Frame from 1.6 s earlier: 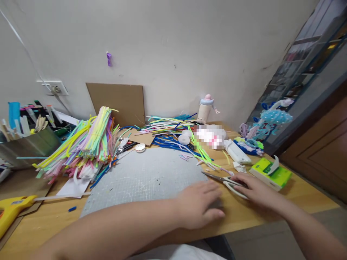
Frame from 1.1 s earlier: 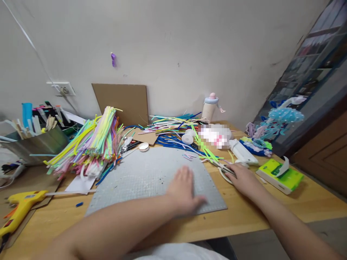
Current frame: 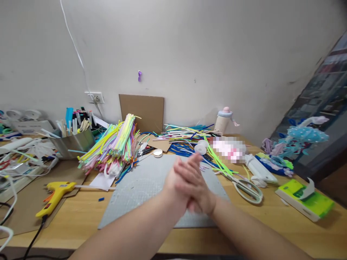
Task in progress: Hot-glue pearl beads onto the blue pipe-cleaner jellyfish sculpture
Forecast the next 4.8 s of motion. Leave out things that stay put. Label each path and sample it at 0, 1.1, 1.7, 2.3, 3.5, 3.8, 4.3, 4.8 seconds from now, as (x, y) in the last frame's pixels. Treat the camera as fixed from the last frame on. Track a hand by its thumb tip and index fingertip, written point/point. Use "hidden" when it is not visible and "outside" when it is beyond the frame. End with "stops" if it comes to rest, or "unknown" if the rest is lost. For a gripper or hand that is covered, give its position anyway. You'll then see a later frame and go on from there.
bundle of pastel pipe cleaners: (124, 134) (124, 134) (125, 135) (117, 132) (169, 178) (180, 175) (187, 171) (188, 172)
left hand: (189, 168)/(203, 163) (164, 170)/(170, 166) (127, 143)/(122, 136) (119, 130)/(109, 129) (173, 182)/(171, 166) (176, 194)/(173, 166) (164, 174)/(164, 179) (164, 173)/(165, 176)

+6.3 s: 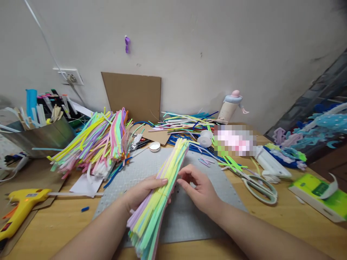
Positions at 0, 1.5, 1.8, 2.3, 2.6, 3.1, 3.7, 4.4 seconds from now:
bundle of pastel pipe cleaners: (161, 192) (151, 183) (167, 187) (164, 190) (159, 189) (166, 187) (169, 188) (165, 193)
pale yellow pipe cleaner: hidden (183, 195) (178, 212) stops
left hand: (170, 181)/(174, 186) (147, 174)/(163, 169) (166, 191)/(176, 183) (176, 187)/(179, 187) (164, 184)/(174, 186) (174, 184)/(174, 178) (179, 190)/(173, 176) (175, 199)/(177, 179)
right hand: (178, 181)/(177, 179) (189, 185)/(181, 185) (176, 179)/(178, 185) (174, 179)/(178, 185) (177, 177)/(179, 184) (176, 180)/(177, 184) (172, 181)/(178, 186) (198, 151)/(198, 151)

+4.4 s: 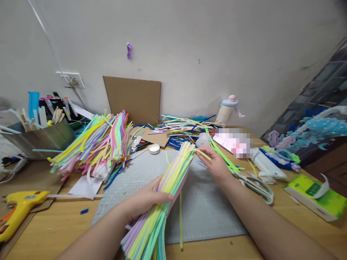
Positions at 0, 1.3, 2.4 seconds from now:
bundle of pastel pipe cleaners: (165, 194) (132, 172) (129, 172)
mint green pipe cleaner: (197, 150) (259, 142) (181, 196)
left hand: (175, 198)/(177, 180) (140, 167)/(144, 162) (136, 159)/(142, 159)
right hand: (197, 153)/(197, 153) (268, 131)/(260, 135) (210, 150)/(209, 150)

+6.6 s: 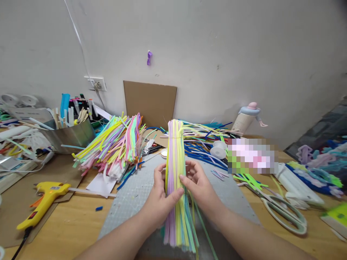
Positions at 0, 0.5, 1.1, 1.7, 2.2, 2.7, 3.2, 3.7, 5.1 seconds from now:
bundle of pastel pipe cleaners: (176, 181) (177, 191) (176, 190) (171, 194) (171, 195) (158, 181) (146, 168) (152, 173) (182, 195)
pale lilac pipe cleaner: hidden hidden hidden (184, 177) (199, 164) (202, 195) (200, 200) (200, 204) (191, 174)
left hand: (183, 186)/(170, 165) (177, 180)/(172, 172) (182, 182)/(169, 172) (180, 181)/(173, 169) (181, 189)/(172, 167) unknown
right hand: (179, 174)/(182, 165) (179, 178)/(182, 172) (181, 179)/(185, 174) (184, 172)/(183, 173) (202, 154)/(205, 159) (200, 193)/(205, 196) (197, 198)/(199, 200) (192, 194)/(198, 200) (190, 204)/(187, 197)

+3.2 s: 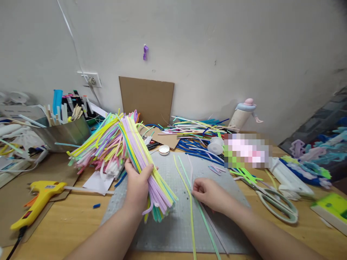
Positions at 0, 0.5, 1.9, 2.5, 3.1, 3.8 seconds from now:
bundle of pastel pipe cleaners: (143, 165) (149, 169) (179, 190) (166, 176) (159, 176) (131, 157)
pale lilac pipe cleaner: (197, 195) (197, 199) (188, 169) stops
light blue pipe cleaner: hidden hidden hidden (189, 191) (190, 194) (213, 210)
left hand: (153, 163)/(138, 155) (159, 165)/(144, 155) (177, 189)/(184, 172) (174, 177)/(168, 165) (167, 169)/(161, 161) (142, 154)/(141, 149)
right hand: (194, 193)/(196, 196) (189, 190)/(196, 195) (187, 199)/(184, 193) (196, 197)/(194, 201) (191, 205)/(201, 212) (218, 220)/(226, 217)

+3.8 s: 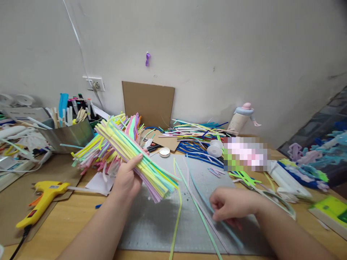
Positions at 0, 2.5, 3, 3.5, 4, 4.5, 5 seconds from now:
bundle of pastel pipe cleaners: (134, 157) (162, 189) (163, 185) (169, 180) (173, 184) (176, 191) (171, 195)
light blue pipe cleaner: (213, 210) (190, 193) stops
left hand: (144, 155)/(144, 150) (172, 176)/(171, 169) (170, 175)/(170, 167) (172, 172)/(166, 159) (177, 181)/(169, 160) (168, 167)/(172, 175) (157, 161)/(166, 160)

